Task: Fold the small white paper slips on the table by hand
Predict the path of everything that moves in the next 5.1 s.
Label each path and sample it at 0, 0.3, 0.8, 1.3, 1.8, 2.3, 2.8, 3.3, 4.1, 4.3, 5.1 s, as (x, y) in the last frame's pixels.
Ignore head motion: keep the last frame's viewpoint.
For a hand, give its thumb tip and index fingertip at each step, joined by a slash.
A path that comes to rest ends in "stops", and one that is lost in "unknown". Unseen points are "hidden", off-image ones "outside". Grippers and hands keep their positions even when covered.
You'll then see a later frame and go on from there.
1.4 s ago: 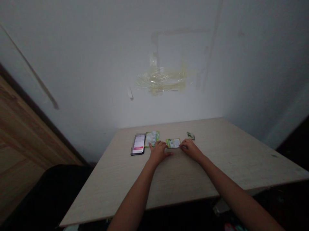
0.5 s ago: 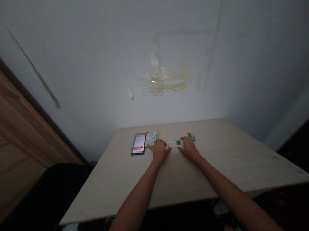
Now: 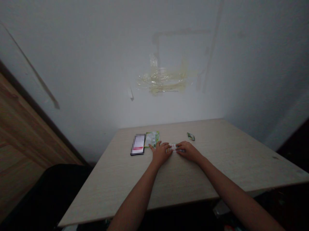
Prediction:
right hand: (178, 152)/(175, 151) (176, 150)/(175, 148) (178, 148)/(176, 147) (176, 146)/(177, 145) stops

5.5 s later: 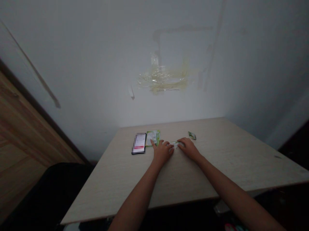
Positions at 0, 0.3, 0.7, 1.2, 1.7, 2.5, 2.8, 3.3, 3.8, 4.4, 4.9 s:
right hand: (179, 145)/(177, 142) (179, 147)/(176, 147) (178, 149)/(175, 149) (178, 149)/(175, 149) (178, 148)/(175, 147) stops

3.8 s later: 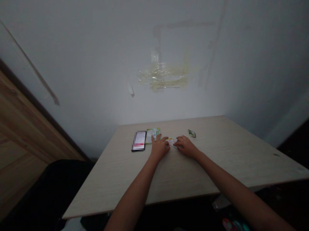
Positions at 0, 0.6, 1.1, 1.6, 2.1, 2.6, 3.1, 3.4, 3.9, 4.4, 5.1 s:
left hand: (169, 145)/(170, 146) (170, 145)/(169, 145) (173, 147)/(171, 144) (170, 144)/(170, 145) (173, 147)/(170, 144) (175, 150)/(171, 144) (171, 145)/(170, 144) (169, 142)/(169, 142) (169, 142)/(169, 142) (171, 144)/(169, 142) (175, 150)/(170, 142)

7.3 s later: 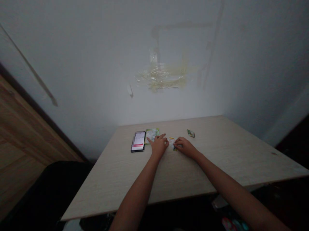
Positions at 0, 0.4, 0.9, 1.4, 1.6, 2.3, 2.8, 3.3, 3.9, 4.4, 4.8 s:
left hand: (168, 142)/(168, 143) (169, 144)/(168, 143) (173, 149)/(169, 143) (173, 150)/(169, 142) (173, 150)/(170, 143) (169, 147)/(170, 143) stops
right hand: (175, 146)/(173, 147) (175, 146)/(173, 147) (175, 146)/(173, 147) (175, 146)/(173, 146) (175, 146)/(173, 147) (177, 144)/(177, 140) (177, 144)/(176, 139) (178, 145)/(174, 143) (178, 147)/(172, 147) stops

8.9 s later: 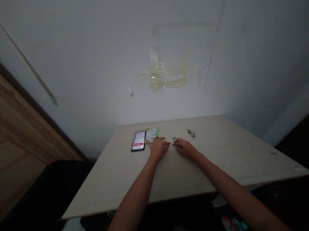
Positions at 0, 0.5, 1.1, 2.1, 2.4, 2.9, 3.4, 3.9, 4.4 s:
left hand: (169, 145)/(170, 144) (169, 144)/(169, 142) (170, 144)/(170, 142) (169, 144)/(169, 142) (168, 143)/(168, 143) (168, 147)/(169, 146) (168, 149)/(170, 145) (167, 150)/(170, 146) (169, 152)/(173, 148)

